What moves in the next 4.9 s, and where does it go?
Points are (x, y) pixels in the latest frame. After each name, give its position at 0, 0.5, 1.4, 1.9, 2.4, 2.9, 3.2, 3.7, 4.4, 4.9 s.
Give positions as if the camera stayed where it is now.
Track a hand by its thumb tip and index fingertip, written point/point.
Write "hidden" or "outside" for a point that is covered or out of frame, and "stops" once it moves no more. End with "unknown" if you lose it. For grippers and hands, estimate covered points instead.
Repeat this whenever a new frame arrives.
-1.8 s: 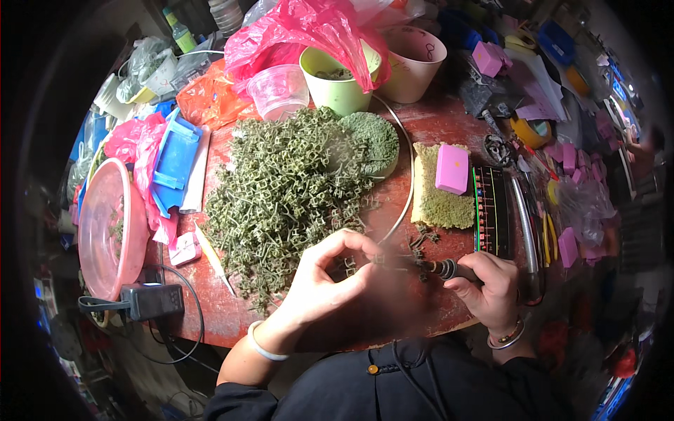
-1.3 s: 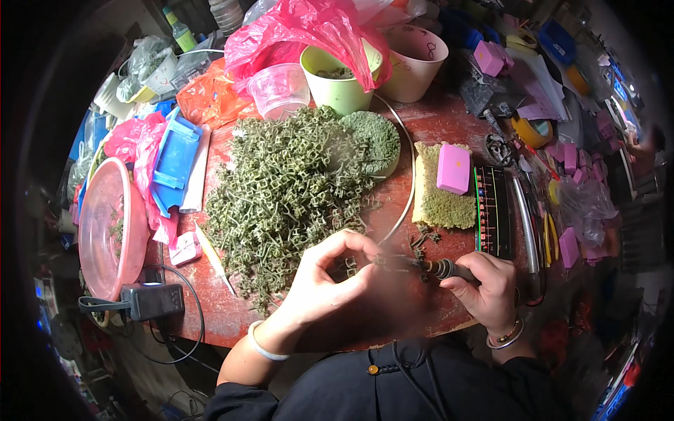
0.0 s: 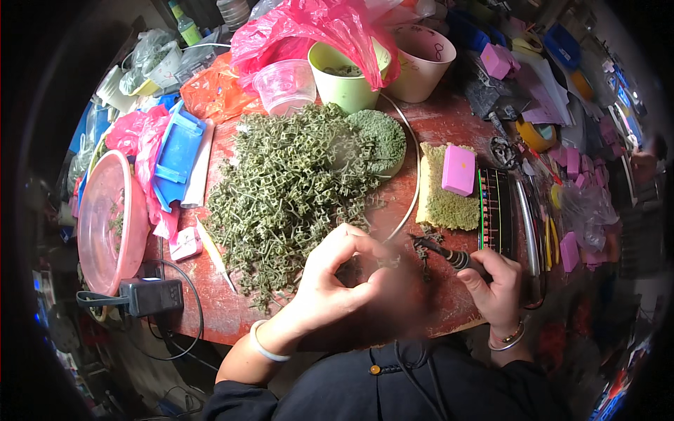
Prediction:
black soldering iron: (459, 259) (489, 241) (480, 240) (416, 237) (421, 247) (421, 248) (428, 253) (476, 251) (442, 269) (441, 268)
small green wax piece: hidden hidden (353, 224) (390, 260) (393, 263) (392, 263) (384, 258) (370, 252) stops
left hand: (382, 274)/(382, 257) (176, 201)/(167, 185) (340, 234)/(339, 228) (382, 273)/(379, 260) (387, 275)/(386, 258) (384, 271)/(383, 262) (383, 270)/(375, 251) (373, 262)/(361, 229) unknown
right hand: (453, 271)/(473, 267) (488, 251)/(503, 254) (474, 252)/(493, 254) (407, 260)/(409, 245) (408, 266)/(408, 254) (410, 266)/(415, 251) (415, 269)/(425, 252) (465, 264)/(485, 258) (436, 282)/(462, 271) (436, 282)/(461, 272)

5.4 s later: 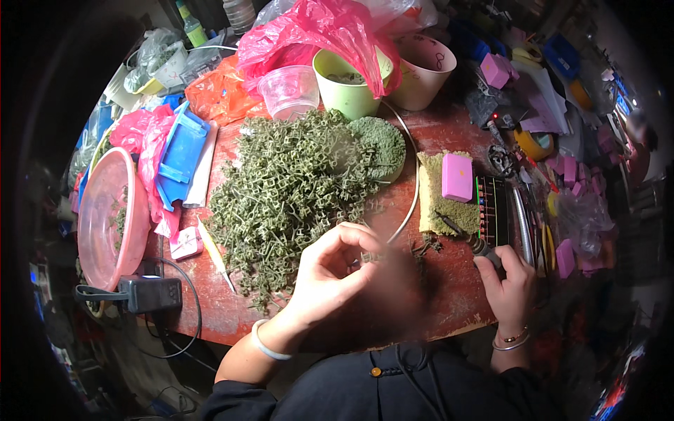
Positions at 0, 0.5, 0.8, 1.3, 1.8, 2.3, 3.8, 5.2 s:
black soldering iron: (481, 247) (417, 275) (417, 273) (433, 260) (444, 269) (447, 268) (439, 269) (455, 262)
left hand: (375, 269)/(372, 247) (383, 275)/(377, 243) (383, 281)/(382, 256) (377, 268)/(379, 248) (375, 263)/(373, 242) (374, 263)/(374, 242) (366, 258)/(376, 237) (378, 268)/(379, 251)
right hand: (473, 256)/(491, 257) (407, 284)/(417, 266) (403, 284)/(406, 265) (425, 276)/(440, 255) (436, 281)/(459, 269) (439, 280)/(462, 268) (431, 282)/(456, 269) (450, 274)/(473, 266)

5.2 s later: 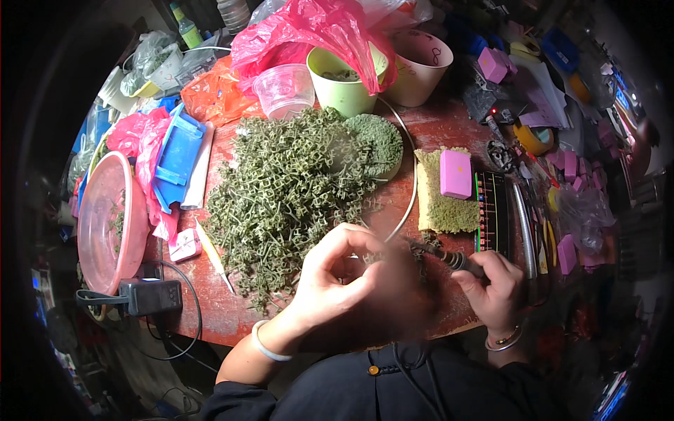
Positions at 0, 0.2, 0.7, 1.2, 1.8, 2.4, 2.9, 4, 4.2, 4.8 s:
black soldering iron: (456, 260) (483, 239) (441, 276) (438, 275) (534, 230) (521, 240) (523, 171) (418, 247) (401, 250) (471, 253)
small green wax piece: hidden hidden hidden hidden hidden hidden (373, 247) (385, 263) (387, 267) (373, 258)
left hand: (378, 267)/(379, 250) (376, 267)/(382, 250) (378, 269)/(385, 251) (379, 272)/(387, 254) (348, 238)/(339, 230) (346, 243)/(345, 228) (361, 249)/(357, 247) (389, 276)/(385, 247) (389, 285)/(390, 250) (378, 271)/(374, 253)
right hand: (451, 272)/(475, 264) (478, 251)/(496, 252) (434, 289)/(461, 277) (432, 288)/(458, 277) (519, 239)/(519, 241) (510, 244)/(512, 242) (518, 183)/(516, 177) (400, 268)/(405, 253) (398, 272)/(402, 257) (472, 267)/(488, 264)

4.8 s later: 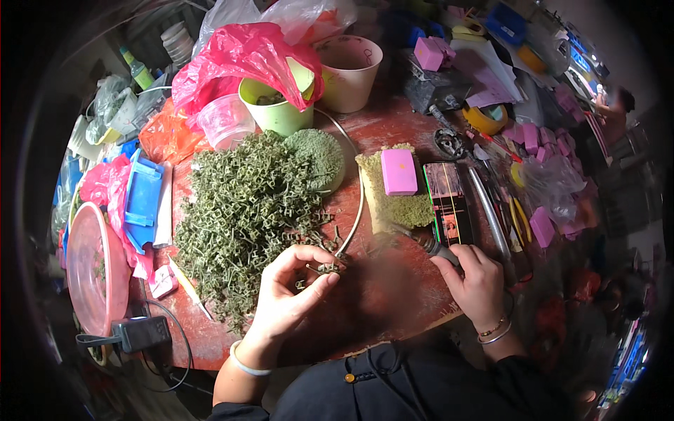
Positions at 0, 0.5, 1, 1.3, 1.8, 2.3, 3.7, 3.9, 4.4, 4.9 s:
black soldering iron: (432, 246) (480, 216) (478, 198) (470, 203) (468, 205) (474, 208) (441, 251) (439, 254) (442, 246) (399, 258)
right hand: (435, 260)/(451, 254) (469, 228)/(479, 233) (473, 213)/(479, 213) (466, 218)/(473, 209) (465, 220)/(467, 216) (468, 222)/(470, 218) (439, 261)/(461, 256) (432, 267)/(455, 262) (438, 257)/(460, 255) (404, 275)/(418, 262)

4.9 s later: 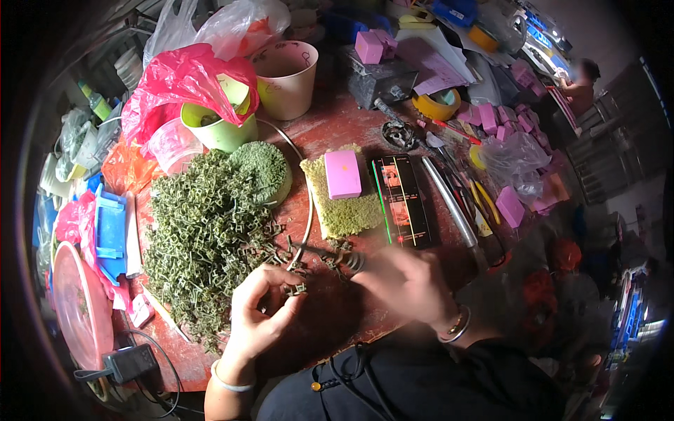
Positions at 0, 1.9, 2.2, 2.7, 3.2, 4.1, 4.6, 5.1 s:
black soldering iron: (354, 261) (319, 284) (319, 285) (325, 275) (340, 269) (394, 247) (360, 265) (368, 264)
left hand: (299, 297)/(294, 284) (303, 305)/(299, 287) (303, 303)/(299, 285) (300, 305)/(298, 289) stops
right hand: (361, 277)/(374, 262) (327, 305)/(330, 291) (326, 303)/(329, 292) (334, 292)/(326, 281) (348, 286)/(352, 262) (390, 260)/(406, 249) (372, 277)/(383, 265) (373, 277)/(390, 263)

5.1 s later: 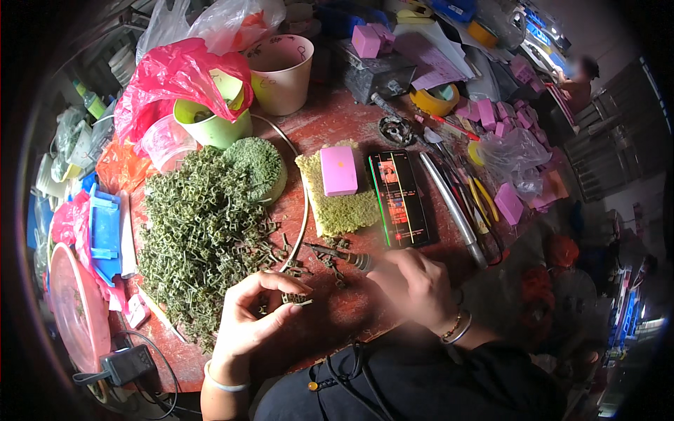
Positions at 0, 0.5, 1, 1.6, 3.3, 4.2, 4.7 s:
black soldering iron: (364, 262) (401, 242) (392, 177) (437, 164) (437, 184) (398, 240) (394, 241)
right hand: (370, 275)/(387, 260) (401, 243)/(412, 239) (399, 198)/(399, 189) (435, 185)/(433, 178) (429, 201)/(428, 196) (392, 252)/(417, 248) (391, 255)/(413, 248)

